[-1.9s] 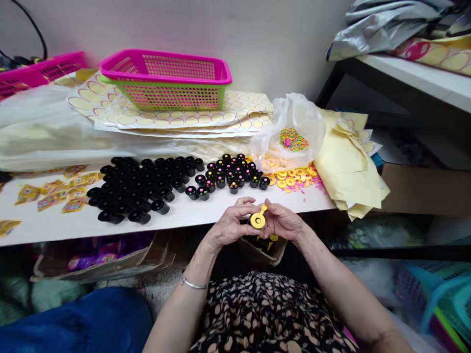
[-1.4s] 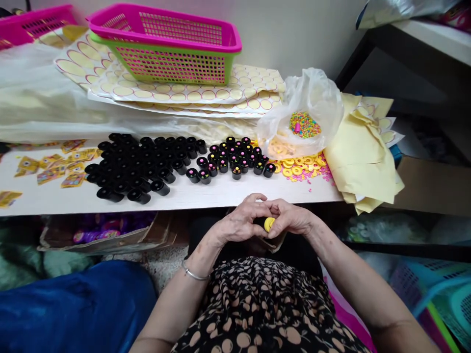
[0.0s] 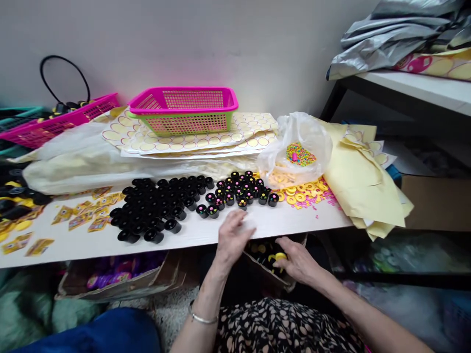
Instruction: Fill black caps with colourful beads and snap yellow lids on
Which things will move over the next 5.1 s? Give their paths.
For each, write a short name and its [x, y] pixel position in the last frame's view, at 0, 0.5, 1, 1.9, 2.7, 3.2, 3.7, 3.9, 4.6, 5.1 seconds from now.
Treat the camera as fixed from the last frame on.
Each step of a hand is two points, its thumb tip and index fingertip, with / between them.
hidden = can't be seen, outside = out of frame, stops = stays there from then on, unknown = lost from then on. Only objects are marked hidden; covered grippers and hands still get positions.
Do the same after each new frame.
black cap with beads: [242, 204] [245, 203] [259, 214] [258, 218] [257, 219] [257, 217] [258, 220] [258, 220] [258, 222] [270, 256]
yellow plastic lid: hidden hidden hidden [269, 214] [259, 217] [260, 217] [258, 216] [259, 214] [259, 217] [269, 248]
left hand: [256, 228]/[252, 214] [250, 206]/[246, 208] [261, 221]/[258, 213] [261, 223]/[259, 217] [258, 211]/[263, 213] [258, 209]/[260, 214] [258, 210]/[259, 214] [258, 210]/[259, 215] [254, 215]/[260, 218] [279, 260]/[274, 246]
right hand: [278, 263]/[272, 247] [285, 247]/[283, 249] [306, 196]/[300, 197] [266, 218]/[268, 211] [255, 218]/[257, 215] [256, 207]/[260, 213] [256, 207]/[261, 216] [254, 219]/[258, 218] [254, 221]/[259, 219] [280, 281]/[273, 244]

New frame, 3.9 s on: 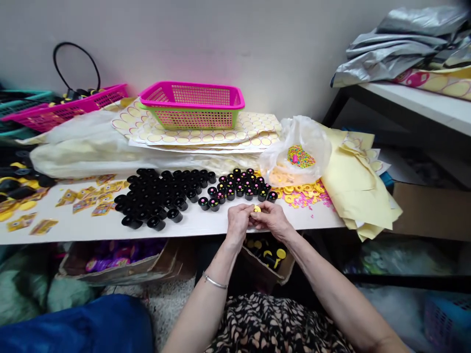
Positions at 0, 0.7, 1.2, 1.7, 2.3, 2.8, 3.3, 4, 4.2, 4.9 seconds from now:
black cap with beads: [255, 214] [255, 215] [265, 244] hidden hidden hidden hidden hidden hidden hidden
black cap with beads: [214, 204] [214, 204] [214, 204] [214, 204] [214, 204] [214, 204] [217, 204] [253, 218] stops
yellow plastic lid: [257, 209] [256, 211] [265, 239] [283, 264] [279, 260] [273, 261] hidden hidden hidden hidden
left hand: [256, 205]/[256, 210] [253, 209]/[258, 213] [273, 251]/[269, 238] [282, 265]/[288, 259] [277, 263]/[284, 258] [221, 210]/[214, 215] [227, 204]/[221, 211] [251, 222]/[254, 217] [249, 223]/[254, 217] [255, 209]/[257, 213]
right hand: [252, 212]/[255, 212] [252, 214]/[257, 213] [273, 268]/[269, 235] [281, 281]/[271, 246] [276, 270]/[264, 248] [278, 262]/[270, 252] [294, 200]/[293, 198] [253, 220]/[256, 216] [250, 220]/[254, 216] [255, 218]/[260, 209]

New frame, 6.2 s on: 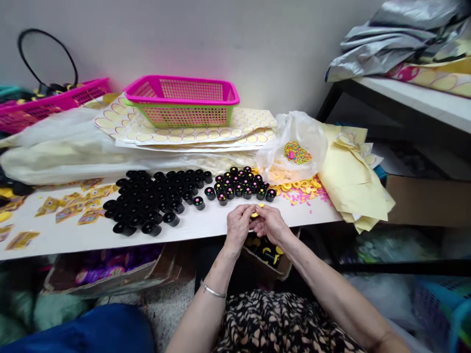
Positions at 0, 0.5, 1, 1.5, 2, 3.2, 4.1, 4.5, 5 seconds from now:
black cap with beads: [255, 218] [262, 233] [280, 259] hidden hidden hidden hidden hidden hidden
black cap with beads: [199, 203] [199, 203] [199, 203] [199, 203] [199, 203] [235, 212] [251, 213] [254, 211] [252, 215]
yellow plastic lid: [255, 214] [262, 230] [279, 255] [294, 266] [281, 265] hidden hidden hidden hidden
yellow plastic lid: hidden hidden hidden hidden hidden [287, 184] [253, 209] [256, 208] [252, 212]
left hand: [256, 206]/[257, 207] [269, 238]/[269, 226] [282, 265]/[290, 255] [295, 270]/[305, 266] [284, 268]/[292, 265] [240, 213]/[234, 206] [251, 217]/[253, 209] [251, 207]/[251, 207] [252, 208]/[255, 211]
right hand: [253, 205]/[253, 210] [276, 224]/[265, 220] [297, 263]/[275, 241] [294, 276]/[283, 245] [278, 265]/[273, 255] [288, 185]/[290, 182] [255, 212]/[251, 203] [253, 212]/[250, 209] [254, 209]/[254, 206]

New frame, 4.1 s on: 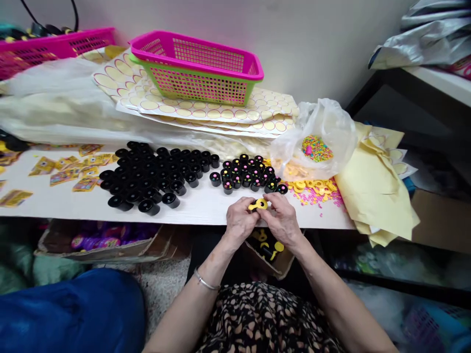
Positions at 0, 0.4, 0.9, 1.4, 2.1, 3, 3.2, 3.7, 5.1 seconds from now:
yellow plastic lid: [261, 204] [264, 204] [259, 207] [260, 207] [260, 209] [294, 268] [298, 273] [295, 298] hidden
left hand: [256, 212]/[259, 203] [259, 202]/[259, 202] [260, 203]/[262, 207] [261, 199]/[261, 203] [268, 216]/[258, 205] [300, 287]/[305, 266] [304, 295]/[309, 272] [302, 326]/[304, 296] [251, 250]/[254, 242]
right hand: [262, 208]/[259, 197] [260, 208]/[258, 204] [262, 204]/[261, 201] [263, 196]/[260, 202] [264, 202]/[265, 206] [301, 274]/[282, 253] [304, 280]/[284, 258] [302, 309]/[280, 279] unknown

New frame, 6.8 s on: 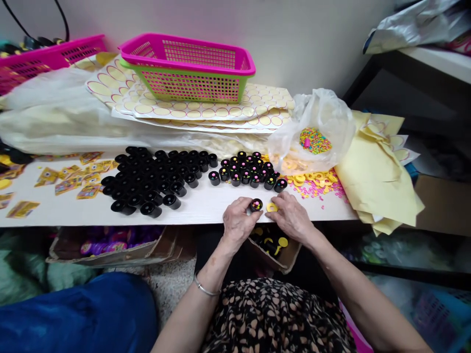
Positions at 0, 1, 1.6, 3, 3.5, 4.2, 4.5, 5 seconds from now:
black cap with beads: [255, 205] [259, 206] [257, 208] [283, 245] hidden hidden hidden hidden
black cap with beads: [214, 177] [214, 177] [214, 177] [214, 177] [214, 177] [212, 175] [219, 190] [259, 200]
yellow plastic lid: [272, 207] [261, 203] [259, 204] [285, 244] [290, 248] hidden hidden hidden
left hand: [260, 211]/[257, 205] [259, 196]/[261, 202] [260, 195]/[260, 203] [286, 246]/[292, 240] [292, 251]/[296, 249] [223, 177]/[214, 171] [230, 190]/[220, 183] [265, 206]/[263, 195]
right hand: [272, 211]/[273, 205] [255, 206]/[256, 205] [262, 208]/[262, 218] [294, 263]/[284, 227] [287, 256]/[280, 230] [279, 244]/[275, 237] [300, 203]/[297, 208] [303, 179]/[304, 174]

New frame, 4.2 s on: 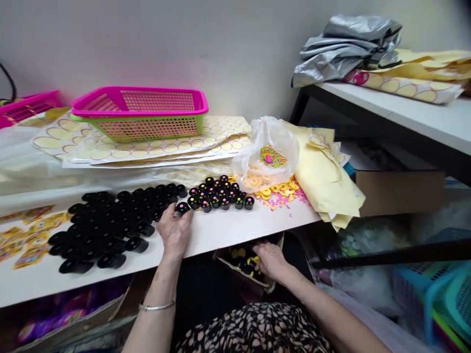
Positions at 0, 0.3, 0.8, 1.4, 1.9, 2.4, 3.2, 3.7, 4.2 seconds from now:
black cap with beads: [182, 209] [191, 222] [231, 224] [230, 226] [231, 226] [233, 230] [231, 231] [230, 232] [248, 258]
yellow plastic lid: hidden hidden [269, 193] [232, 222] [233, 223] [233, 227] [233, 223] [231, 228] [248, 256]
left hand: [191, 210]/[183, 204] [200, 221]/[190, 216] [236, 230]/[233, 219] [232, 233]/[236, 228] [229, 219]/[234, 223] [231, 216]/[234, 222] [233, 214]/[231, 225] [227, 234]/[232, 225] [257, 270]/[252, 247]
right hand: [260, 264]/[256, 259] [266, 220]/[265, 225] [268, 195]/[269, 190] [231, 228]/[226, 218] [228, 229]/[227, 224] [230, 216]/[231, 223] [222, 229]/[230, 224] [226, 233]/[233, 226] [252, 251]/[250, 247]

